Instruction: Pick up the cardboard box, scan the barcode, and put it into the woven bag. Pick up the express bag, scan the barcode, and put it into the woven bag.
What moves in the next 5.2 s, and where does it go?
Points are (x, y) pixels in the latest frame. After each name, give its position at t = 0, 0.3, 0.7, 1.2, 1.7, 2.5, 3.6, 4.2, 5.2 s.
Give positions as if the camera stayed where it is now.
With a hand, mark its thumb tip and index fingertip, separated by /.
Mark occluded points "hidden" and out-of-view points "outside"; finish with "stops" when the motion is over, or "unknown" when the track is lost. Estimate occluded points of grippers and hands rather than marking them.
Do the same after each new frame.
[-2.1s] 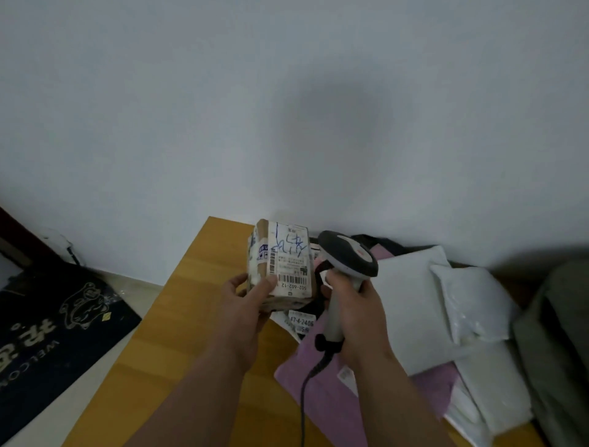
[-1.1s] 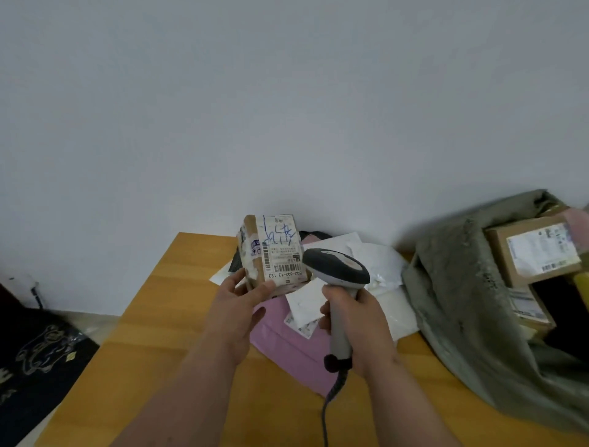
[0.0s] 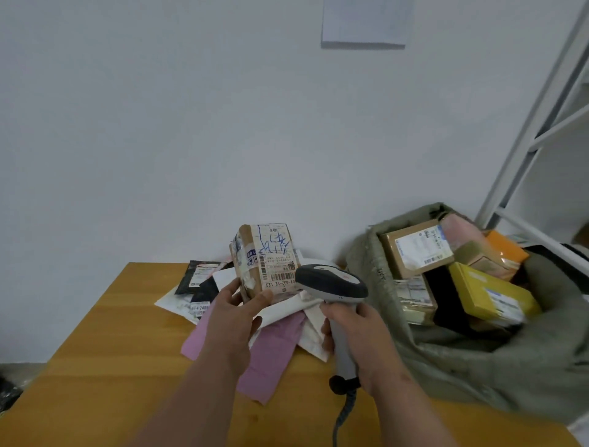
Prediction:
handheld barcode scanner: (335, 298) (421, 291) (487, 328) (556, 348) (580, 330) outside (396, 286) (295, 297) (324, 284)
taped cardboard box with blue handwriting: (265, 261) (334, 252) (418, 268) (471, 277) (472, 316) (481, 291) stops
gray-green woven sack: (469, 318) (469, 318) (469, 318) (469, 318) (469, 318) (473, 307) (453, 315) stops
left hand: (272, 291)/(252, 275) (346, 284)/(323, 266) (430, 297)/(392, 263) (480, 308)/(460, 262) (482, 319)/(476, 305) (489, 247)/(508, 247) (318, 289)/(314, 281) (233, 313)/(234, 310) (300, 272)/(298, 273)
right hand: (320, 308)/(322, 315) (404, 293)/(406, 297) (466, 321)/(470, 322) (531, 340)/(523, 345) (554, 327)/(542, 341) (572, 283)/outside (380, 287)/(380, 292) (283, 300)/(284, 306) (314, 285)/(317, 291)

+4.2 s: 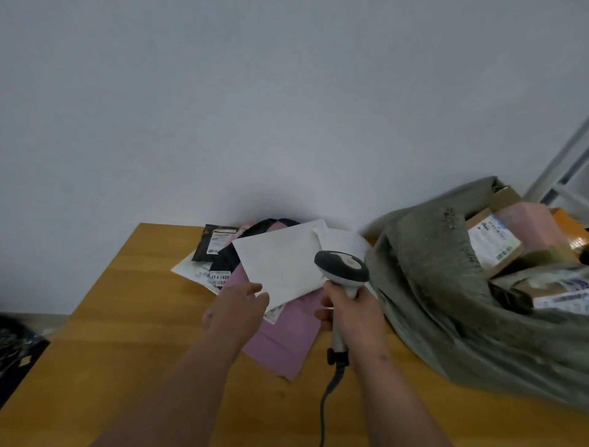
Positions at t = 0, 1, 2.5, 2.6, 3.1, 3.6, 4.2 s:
handheld barcode scanner: (341, 280) (357, 260) (322, 299) (321, 303) (329, 285) (320, 289) (372, 308)
small white plastic pouch: (344, 242) (344, 242) (283, 304) (284, 307) (274, 257) (263, 248) (297, 259)
left hand: (268, 293)/(266, 288) (330, 245)/(326, 246) (256, 291)/(256, 286) (259, 301)/(261, 294) (245, 283)/(243, 268) (237, 284)/(231, 265) (275, 297)/(268, 276)
right hand: (327, 284)/(328, 289) (347, 261)/(348, 267) (307, 294)/(312, 304) (307, 298)/(314, 305) (316, 285)/(311, 296) (306, 295)/(297, 305) (358, 315)/(350, 322)

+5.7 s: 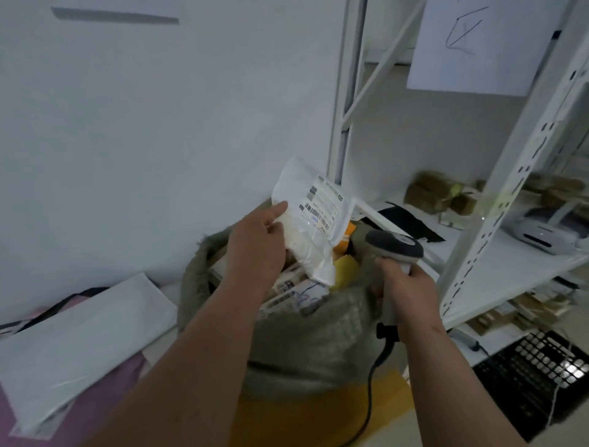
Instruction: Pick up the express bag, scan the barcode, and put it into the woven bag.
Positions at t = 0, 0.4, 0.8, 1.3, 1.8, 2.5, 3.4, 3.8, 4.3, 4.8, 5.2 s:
handheld barcode scanner: (393, 258) (384, 259) (434, 203) (434, 223) (434, 233) (163, 335) (81, 331) (106, 332) (111, 328) (104, 319) (82, 362)
small white plastic pouch: (311, 218) (326, 245) (321, 220) (350, 251) (344, 257) stops
large white bubble mailer: (78, 343) (78, 343) (78, 343) (78, 343) (78, 343) (78, 343) (78, 343) (78, 343) (48, 313) outside outside
gray-green woven sack: (290, 318) (290, 318) (294, 306) (291, 306) (291, 300) (311, 299) stops
left hand: (273, 222)/(284, 197) (320, 234)/(311, 221) (325, 233)/(309, 212) (381, 271)/(370, 268) (378, 309)/(376, 304) (99, 372)/(100, 351) (41, 384)/(24, 363) (73, 399)/(75, 351) (33, 360)/(45, 360) outside outside
right hand: (378, 254)/(379, 266) (372, 259)/(374, 266) (418, 202)/(420, 210) (416, 223)/(421, 231) (413, 230)/(416, 247) (143, 342)/(154, 347) (65, 341)/(74, 346) (90, 339)/(95, 348) (95, 331)/(101, 338) (90, 324)/(92, 329) (64, 366)/(67, 385)

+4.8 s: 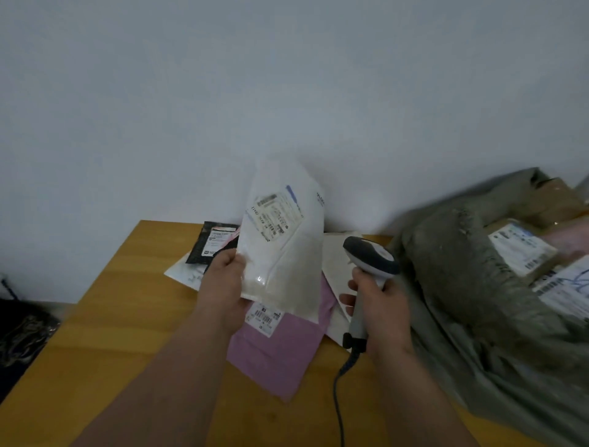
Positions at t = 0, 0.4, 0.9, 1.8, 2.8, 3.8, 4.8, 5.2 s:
handheld barcode scanner: (369, 270) (343, 303) (309, 306) (287, 301) (287, 303) (416, 272) outside outside
large white bubble mailer: (283, 240) (269, 290) (260, 299) (259, 300) (260, 299) (321, 207) outside outside
left hand: (244, 256)/(252, 248) (233, 314)/(234, 310) (222, 336)/(222, 316) (209, 321)/(216, 307) (211, 322)/(222, 310) (297, 242)/(300, 229) outside (555, 267)/(582, 258)
right hand: (356, 269)/(355, 274) (330, 300)/(327, 317) (298, 304)/(290, 318) (282, 322)/(280, 323) (284, 326)/(286, 320) (401, 291)/(403, 296) outside outside

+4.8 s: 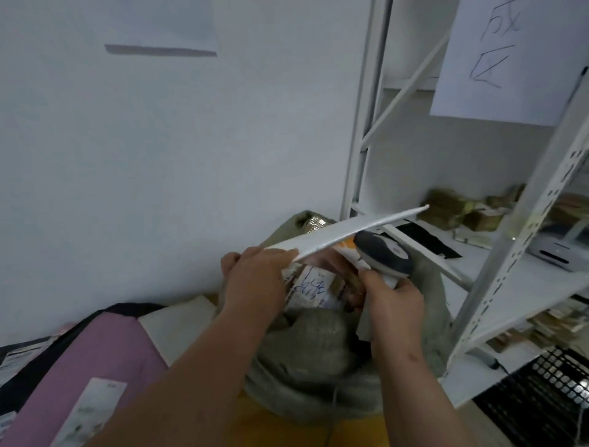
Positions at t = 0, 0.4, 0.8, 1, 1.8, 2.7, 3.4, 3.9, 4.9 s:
handheld barcode scanner: (381, 266) (409, 262) (426, 254) (434, 263) (458, 222) (412, 243) (421, 240) (423, 265) (200, 339)
large white bubble mailer: (336, 234) (310, 255) (330, 265) (329, 265) (325, 275) (320, 279) stops
gray-green woven sack: (331, 327) (331, 327) (331, 327) (331, 327) (339, 317) (334, 323) (327, 318) (323, 319) (334, 318)
left hand: (281, 267)/(295, 237) (273, 284)/(292, 271) (304, 286)/(322, 275) (341, 297)/(355, 262) (370, 305)/(376, 296) (266, 253)/(259, 247) (243, 243)/(235, 221) (339, 333)/(309, 327) (136, 356)/(135, 324)
right hand: (361, 264)/(366, 265) (391, 259)/(389, 264) (409, 252)/(413, 257) (417, 259)/(421, 264) (438, 221)/(438, 224) (395, 240)/(399, 248) (404, 231)/(408, 235) (400, 258)/(406, 269) (177, 332)/(181, 338)

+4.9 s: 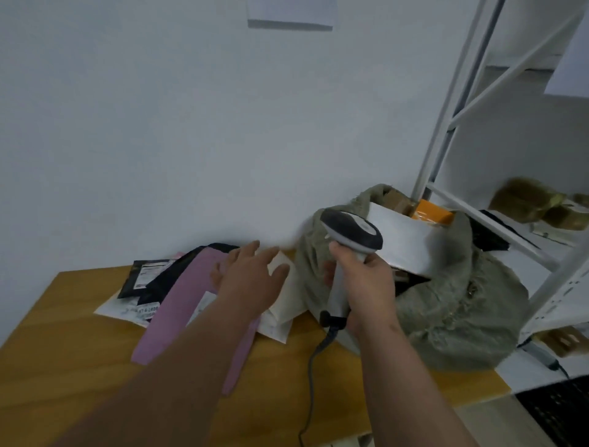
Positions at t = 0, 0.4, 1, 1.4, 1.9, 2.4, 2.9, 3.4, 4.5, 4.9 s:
handheld barcode scanner: (349, 248) (269, 254) (254, 271) (286, 287) (288, 288) (272, 259) (247, 253) (234, 260) (174, 288) (169, 300)
cream padded mailer: (287, 293) (287, 293) (287, 293) (287, 293) (257, 247) (217, 213) (205, 219) (139, 267) (68, 266) (63, 268)
left hand: (286, 260)/(277, 242) (215, 293)/(202, 285) (204, 288)/(199, 286) (253, 284)/(251, 285) (259, 273)/(257, 272) (212, 251)/(202, 229) (229, 268)/(228, 259) (148, 294)/(135, 297) (90, 263)/(106, 251) (87, 261)/(104, 252)
right hand: (332, 241)/(334, 246) (253, 256)/(258, 261) (242, 272)/(244, 279) (275, 290)/(278, 290) (278, 293)/(281, 290) (257, 258)/(260, 265) (223, 252)/(242, 247) (202, 280)/(221, 265) (170, 317)/(170, 297) (166, 326)/(171, 310)

